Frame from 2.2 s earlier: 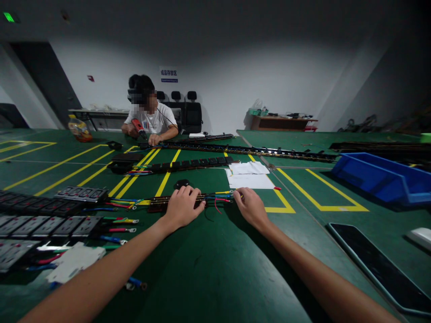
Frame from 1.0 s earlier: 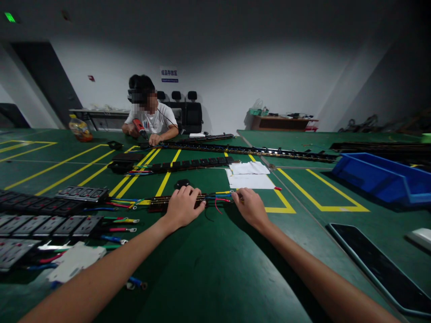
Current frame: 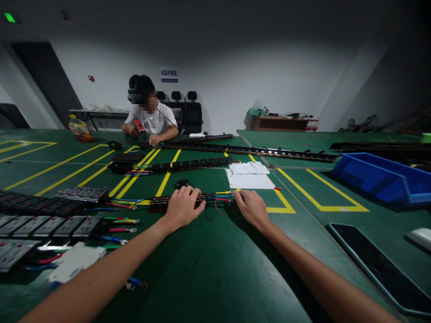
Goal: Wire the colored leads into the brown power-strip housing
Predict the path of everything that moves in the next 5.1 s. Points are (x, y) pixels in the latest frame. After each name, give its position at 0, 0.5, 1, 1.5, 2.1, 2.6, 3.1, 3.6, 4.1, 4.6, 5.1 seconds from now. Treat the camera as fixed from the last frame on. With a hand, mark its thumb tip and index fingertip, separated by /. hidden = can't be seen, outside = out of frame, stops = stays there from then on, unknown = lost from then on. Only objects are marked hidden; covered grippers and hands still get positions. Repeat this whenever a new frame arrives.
right hand: (234, 192)/(238, 203) (234, 191)/(234, 198) (235, 192)/(235, 197) (234, 191)/(239, 203) (230, 194)/(237, 206) (235, 191)/(236, 198) (234, 193)/(232, 192) (234, 192)/(235, 198) (234, 193)/(232, 192) (234, 193)/(234, 197) (235, 192)/(232, 193)

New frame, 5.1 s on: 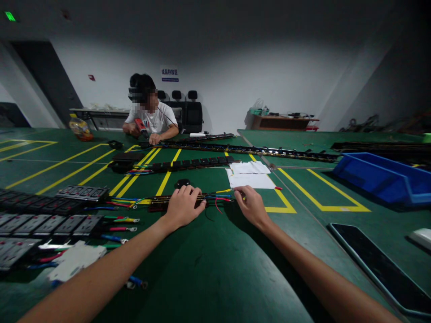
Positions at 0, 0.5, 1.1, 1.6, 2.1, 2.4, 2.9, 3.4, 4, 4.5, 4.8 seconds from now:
right hand: (235, 192)/(233, 193) (234, 193)/(237, 201) (235, 191)/(234, 195) (236, 191)/(235, 195) (235, 191)/(235, 196) (235, 191)/(237, 200) (235, 192)/(235, 197) (232, 194)/(235, 201) (235, 192)/(234, 195) (235, 192)/(233, 195) (231, 193)/(235, 204)

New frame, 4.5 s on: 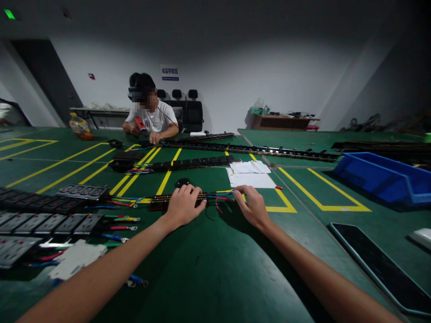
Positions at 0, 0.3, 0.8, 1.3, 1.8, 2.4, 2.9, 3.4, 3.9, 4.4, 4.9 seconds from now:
right hand: (235, 191)/(234, 194) (232, 193)/(235, 204) (232, 195)/(232, 199) (234, 195)/(231, 193) (231, 196)/(230, 197) (235, 191)/(235, 197) (234, 192)/(236, 197) (235, 192)/(235, 196) stops

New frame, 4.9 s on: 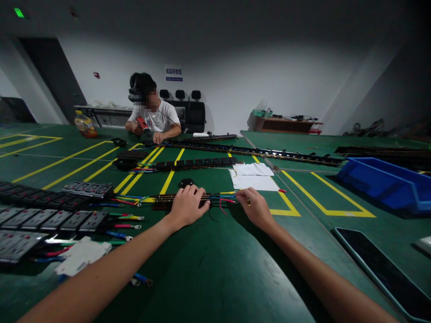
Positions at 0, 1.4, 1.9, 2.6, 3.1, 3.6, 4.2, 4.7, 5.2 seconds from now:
brown power-strip housing with colored leads: (187, 201) (184, 202) (184, 202) (184, 202) (185, 201) (182, 204) (186, 227) (211, 253) (194, 246)
right hand: (239, 196)/(236, 197) (235, 195)/(239, 203) (236, 196)/(238, 203) (236, 195)/(239, 202) (235, 196)/(236, 201) (237, 200)/(237, 206) (254, 230)/(254, 238) (295, 275)/(312, 294) (277, 264)/(281, 277)

